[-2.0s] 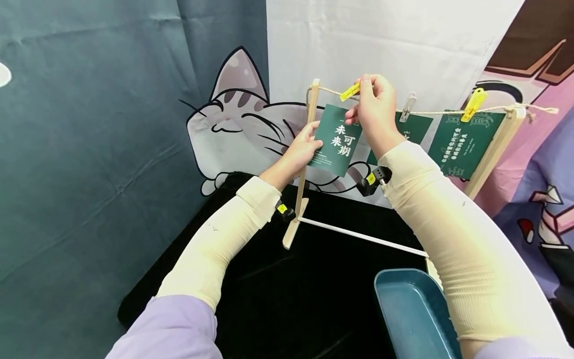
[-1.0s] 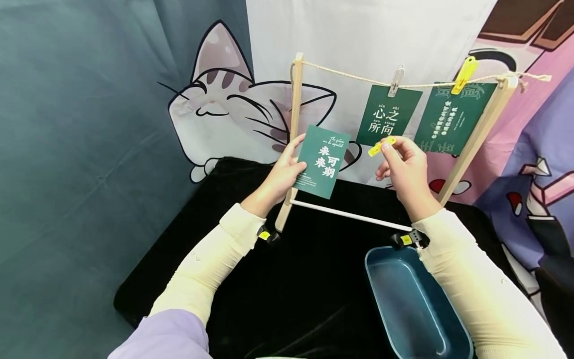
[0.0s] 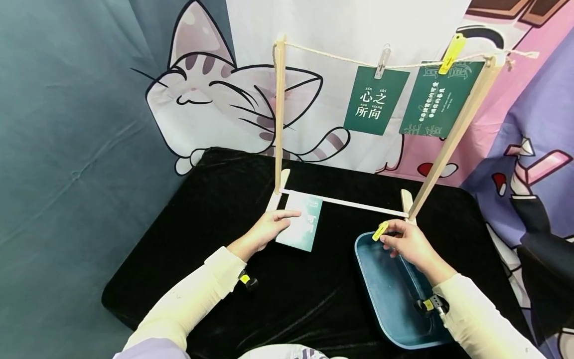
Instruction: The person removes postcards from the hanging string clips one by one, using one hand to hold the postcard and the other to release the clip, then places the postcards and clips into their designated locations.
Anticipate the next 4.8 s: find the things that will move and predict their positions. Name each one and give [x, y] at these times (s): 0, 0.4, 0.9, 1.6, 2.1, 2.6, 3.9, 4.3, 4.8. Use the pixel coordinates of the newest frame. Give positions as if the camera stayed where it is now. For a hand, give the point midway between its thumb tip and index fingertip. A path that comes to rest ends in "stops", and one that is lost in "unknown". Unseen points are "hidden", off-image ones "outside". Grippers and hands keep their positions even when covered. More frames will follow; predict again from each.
green postcard reading 未来可期: [300, 221] [292, 244] [289, 251] [290, 252] [290, 253] stops
yellow clothespin: [380, 231] [380, 256] [380, 268] [379, 266] [376, 270] [376, 272] [379, 276] stops
left hand: [295, 220] [290, 244] [286, 253] [287, 255] [286, 259] [286, 254] [302, 199] [320, 153] [353, 98]
right hand: [381, 235] [383, 263] [385, 274] [383, 274] [381, 275] [381, 275] [387, 215] [390, 197] [394, 206]

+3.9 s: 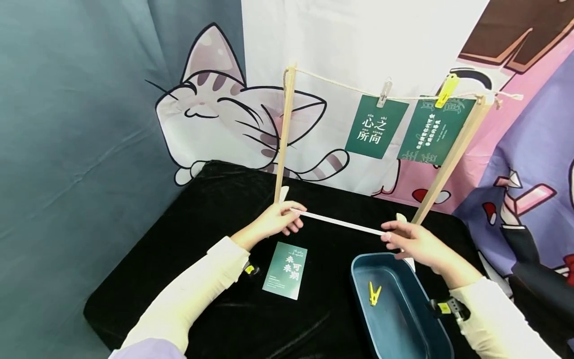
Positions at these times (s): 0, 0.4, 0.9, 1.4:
left hand: [302, 214] [322, 170] [356, 121] [363, 121]
right hand: [385, 233] [388, 216] [392, 225] [393, 228]

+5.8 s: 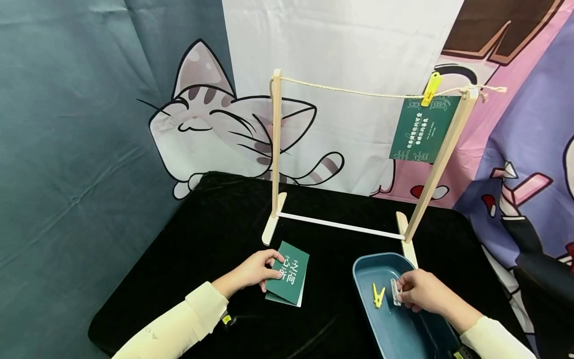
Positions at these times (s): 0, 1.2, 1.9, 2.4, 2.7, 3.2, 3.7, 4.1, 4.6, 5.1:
green postcard with small vertical text: [422, 130] [422, 130] [422, 130] [422, 130] [422, 130] [436, 129] [436, 128] [433, 129] [427, 129] [426, 129]
translucent gray clothespin: [396, 292] [394, 307] stops
left hand: [282, 272] [283, 280] [294, 255] [353, 202] [378, 163] [400, 132] [405, 125] stops
right hand: [400, 299] [398, 312] [403, 298] [406, 300] [410, 302] [409, 302] [408, 303] [412, 272] [436, 123] [438, 68]

